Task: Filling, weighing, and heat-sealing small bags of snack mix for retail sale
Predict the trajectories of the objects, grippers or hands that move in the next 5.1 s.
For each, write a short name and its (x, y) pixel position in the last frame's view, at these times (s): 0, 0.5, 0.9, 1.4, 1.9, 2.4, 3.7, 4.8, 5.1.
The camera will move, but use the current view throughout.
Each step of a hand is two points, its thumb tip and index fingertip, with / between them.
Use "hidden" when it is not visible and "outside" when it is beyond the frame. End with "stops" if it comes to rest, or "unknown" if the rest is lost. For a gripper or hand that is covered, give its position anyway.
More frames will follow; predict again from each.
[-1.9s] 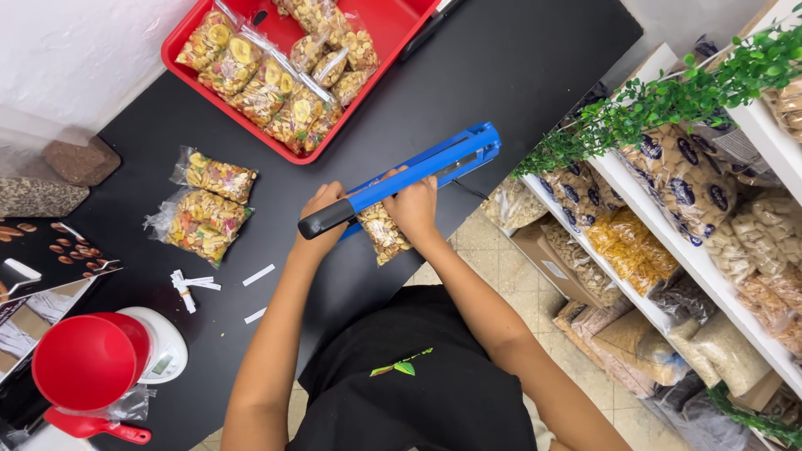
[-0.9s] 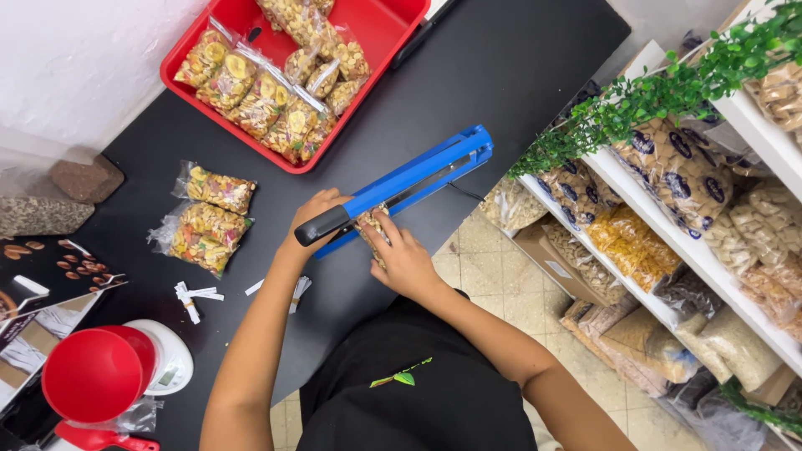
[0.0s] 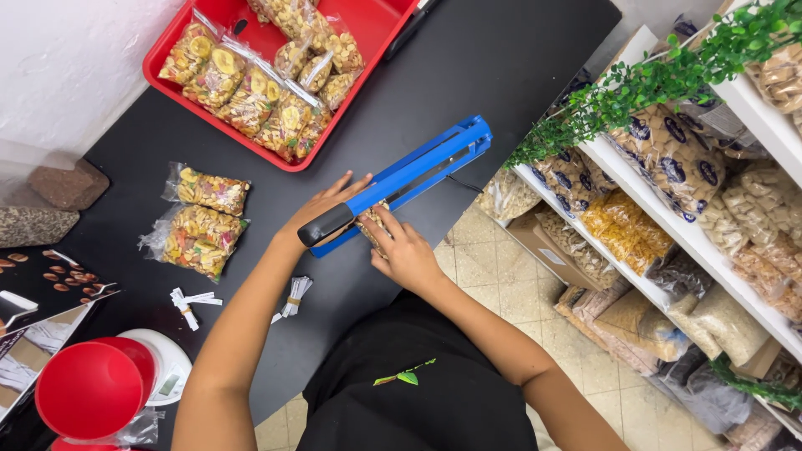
blue heat sealer with black handle: (399, 184) (399, 184) (399, 184) (399, 184) (399, 184) (397, 182) (389, 171) stops
left hand: (352, 219)/(370, 189) (360, 212)/(383, 180) (365, 217)/(376, 188) (334, 224)/(349, 183) (327, 220)/(337, 186) (341, 216)/(330, 190) (333, 214)/(328, 210) stops

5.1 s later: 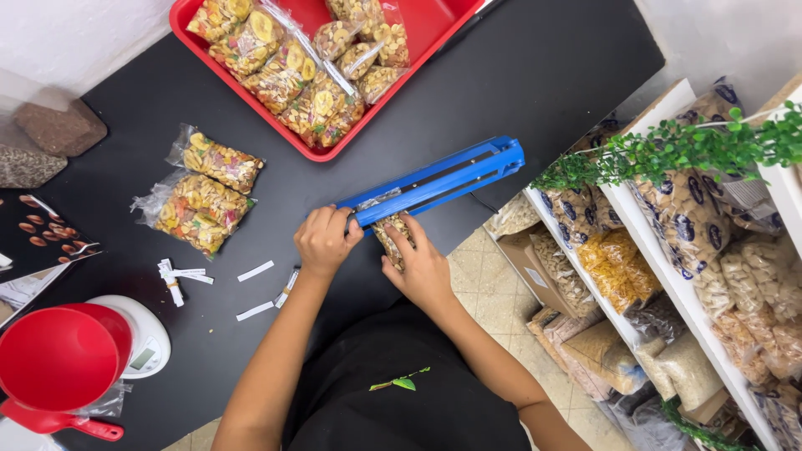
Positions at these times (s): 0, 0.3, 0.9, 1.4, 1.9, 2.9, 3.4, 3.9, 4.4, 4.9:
blue heat sealer with black handle: (421, 187) (423, 190) (422, 206) (420, 192) stops
left hand: (356, 221)/(347, 214) (357, 223)/(349, 217) (337, 223)/(338, 219) (359, 200)/(359, 192) (366, 206)/(368, 205) (371, 205)/(368, 206) (386, 201)/(384, 195) (397, 202)/(394, 199) (386, 205)/(387, 198) (369, 224)/(371, 222)
right hand: (386, 259)/(386, 225) (385, 263)/(386, 229) (386, 269)/(386, 235) (387, 270)/(388, 235) (388, 270)/(389, 235) (391, 268)/(391, 233) (390, 270)/(391, 234) (388, 269)/(390, 236) (389, 269)/(389, 236) (386, 272)/(387, 244)

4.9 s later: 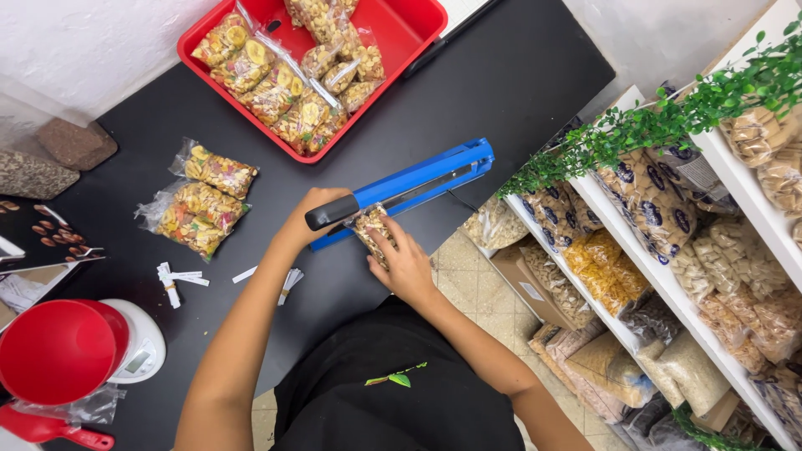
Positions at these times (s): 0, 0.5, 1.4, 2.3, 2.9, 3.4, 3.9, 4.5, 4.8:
small clear bag of snack mix: (371, 231) (356, 246) (344, 253) stops
bundle of white paper labels: (288, 286) (288, 286) hidden hidden hidden hidden (273, 295) (300, 314) (302, 313)
left hand: (351, 213)/(352, 211) (350, 245)/(352, 248) (327, 251)/(326, 239) (333, 248)/(332, 245) (335, 251)/(332, 249) (321, 257)/(322, 249) (284, 294)/(275, 283) (321, 305)/(314, 293) (323, 307)/(318, 296)
right hand: (369, 258)/(368, 229) (363, 258)/(366, 231) (359, 241)/(357, 238) (356, 248)/(354, 246) (356, 247)/(358, 246) (359, 251)/(363, 246) (343, 286)/(342, 283) (324, 297)/(320, 293) (327, 301)/(325, 299)

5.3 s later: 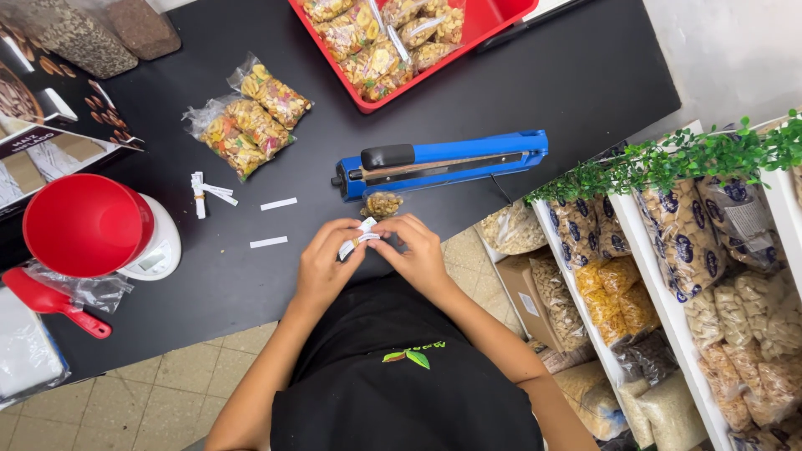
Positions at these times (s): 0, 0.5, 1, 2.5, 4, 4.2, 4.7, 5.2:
bundle of white paper labels: (356, 238) (359, 236) (361, 234) (310, 235) hidden hidden hidden hidden
single white paper label: hidden hidden (371, 235) (396, 222) (384, 195) stops
left hand: (365, 241)/(362, 234) (368, 238)/(363, 232) (368, 237)/(367, 230) (387, 227)/(392, 218) (376, 201)/(374, 201) (373, 201)/(372, 199) (368, 197)/(367, 193) (366, 201)/(366, 198)
right hand: (369, 240)/(372, 231) (374, 235)/(372, 232) (381, 235)/(379, 232) (409, 215)/(404, 214) (396, 194)/(397, 192) (398, 196)/(400, 194) (402, 193)/(406, 192) (405, 191)/(408, 190)

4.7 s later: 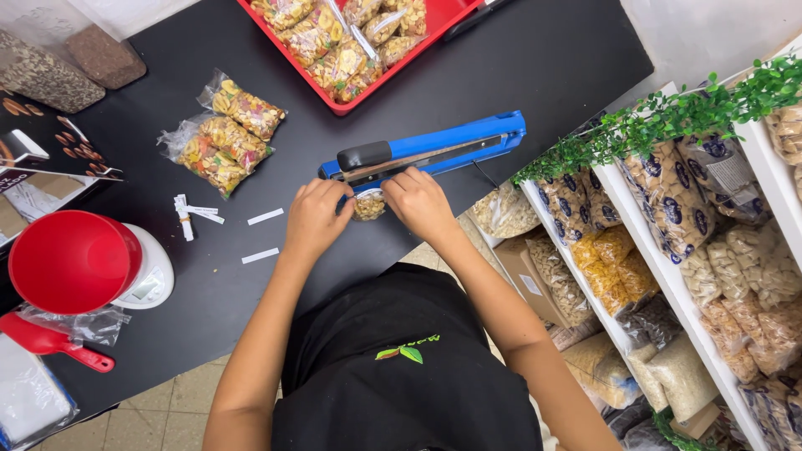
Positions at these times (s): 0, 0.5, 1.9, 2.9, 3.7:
left hand: (352, 199)/(350, 196) (350, 203)/(350, 201) (357, 198)/(358, 190) (368, 198)/(367, 193) (361, 191)/(361, 195)

